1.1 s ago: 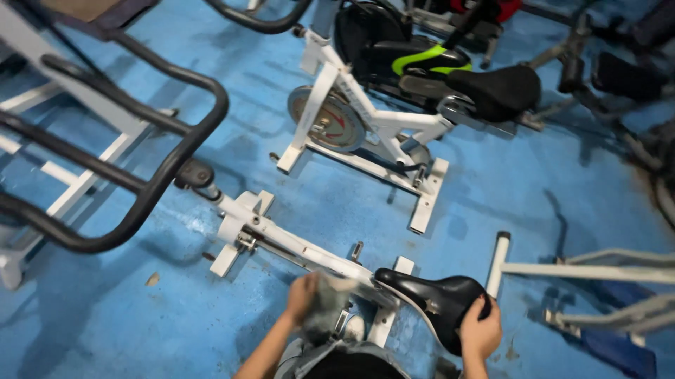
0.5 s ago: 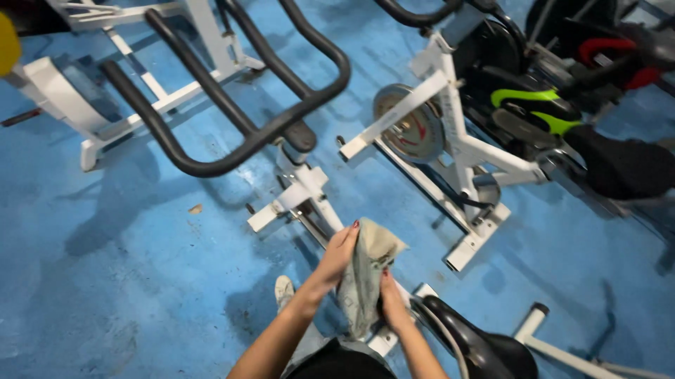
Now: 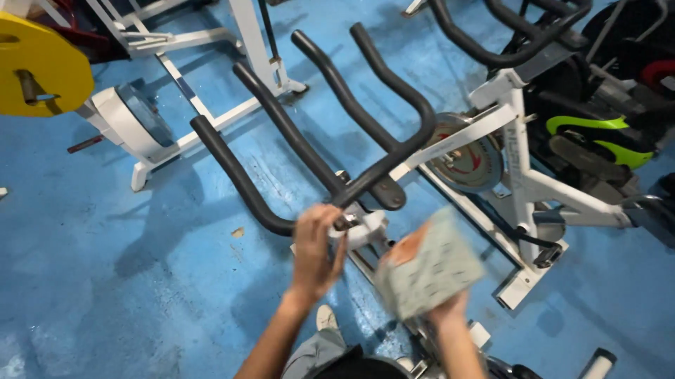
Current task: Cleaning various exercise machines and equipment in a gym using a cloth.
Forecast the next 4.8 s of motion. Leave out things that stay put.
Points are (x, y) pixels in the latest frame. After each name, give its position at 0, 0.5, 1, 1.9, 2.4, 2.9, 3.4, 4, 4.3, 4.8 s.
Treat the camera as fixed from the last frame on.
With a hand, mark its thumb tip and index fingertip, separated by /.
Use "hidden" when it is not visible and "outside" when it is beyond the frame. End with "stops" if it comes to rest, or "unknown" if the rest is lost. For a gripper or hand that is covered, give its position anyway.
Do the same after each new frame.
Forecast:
grey-green cleaning cloth: (430, 265) (356, 183) (410, 132) (403, 113) (419, 112) (402, 109) (378, 46) (457, 150) (511, 168) (349, 116)
left hand: (349, 234)/(341, 209) (327, 237)/(314, 228) (317, 244)/(305, 234) (311, 279)/(301, 277) (316, 266)/(311, 269) (323, 264)/(321, 273) (332, 265)/(328, 276) (329, 272)/(325, 274) (327, 270)/(323, 277) (334, 274)/(330, 272)
right hand: (424, 261)/(423, 244) (337, 191)/(343, 159) (396, 117)/(406, 100) (396, 126)/(408, 94) (417, 125)/(438, 88) (409, 126)/(410, 87) (382, 50)/(377, 51) (464, 166)/(475, 143) (493, 185)/(502, 161) (361, 134)/(368, 91)

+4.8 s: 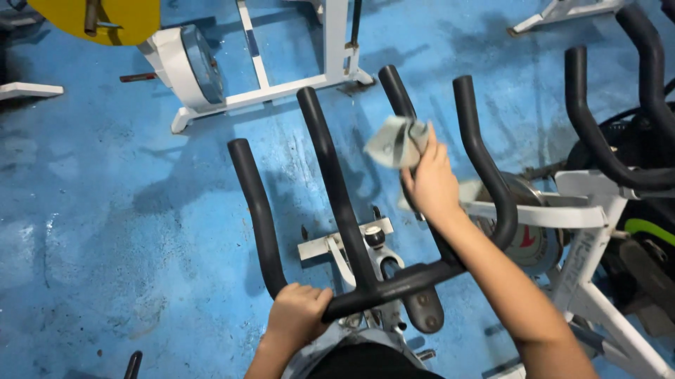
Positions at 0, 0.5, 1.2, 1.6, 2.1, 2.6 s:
grey-green cleaning cloth: (399, 145) (379, 67) (394, 117) (438, 239) (408, 163) (392, 74)
right hand: (404, 169)/(430, 125) (381, 74)/(387, 55) (404, 108)/(400, 84) (457, 241)/(442, 201) (431, 182)/(435, 131) (409, 72)/(404, 56)

